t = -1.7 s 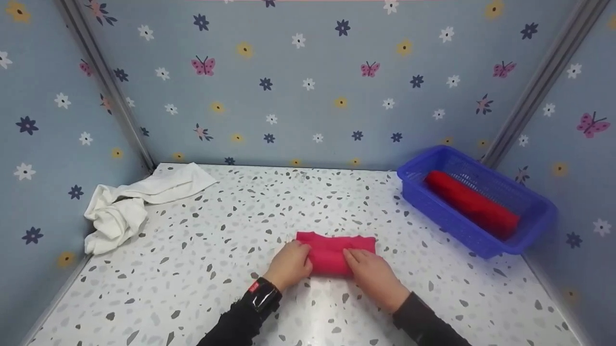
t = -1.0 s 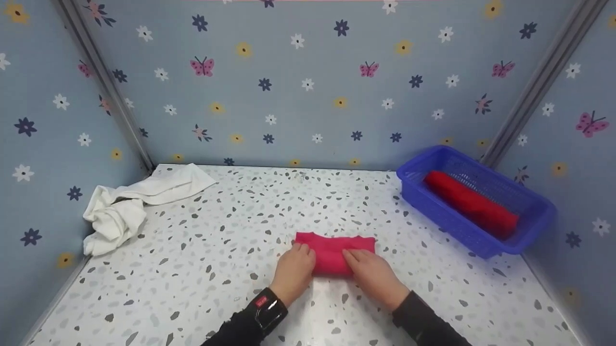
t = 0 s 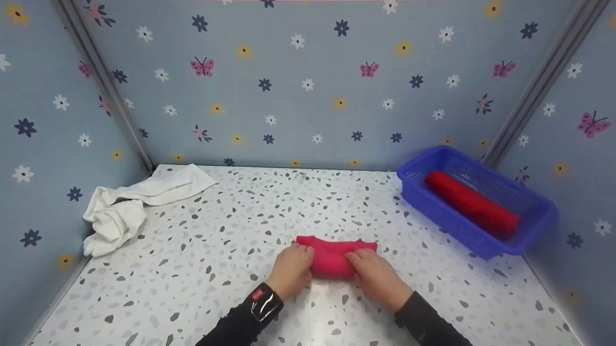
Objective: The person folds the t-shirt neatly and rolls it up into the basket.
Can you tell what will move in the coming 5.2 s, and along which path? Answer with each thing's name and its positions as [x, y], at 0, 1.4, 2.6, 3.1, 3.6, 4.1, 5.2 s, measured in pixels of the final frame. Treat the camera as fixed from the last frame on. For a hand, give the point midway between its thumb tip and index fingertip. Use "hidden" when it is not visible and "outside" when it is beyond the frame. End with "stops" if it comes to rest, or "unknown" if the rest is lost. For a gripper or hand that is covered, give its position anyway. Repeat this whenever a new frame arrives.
left hand: [299, 260] [303, 254] [303, 249] stops
right hand: [342, 259] [345, 255] [347, 250] [330, 248] [330, 261] stops

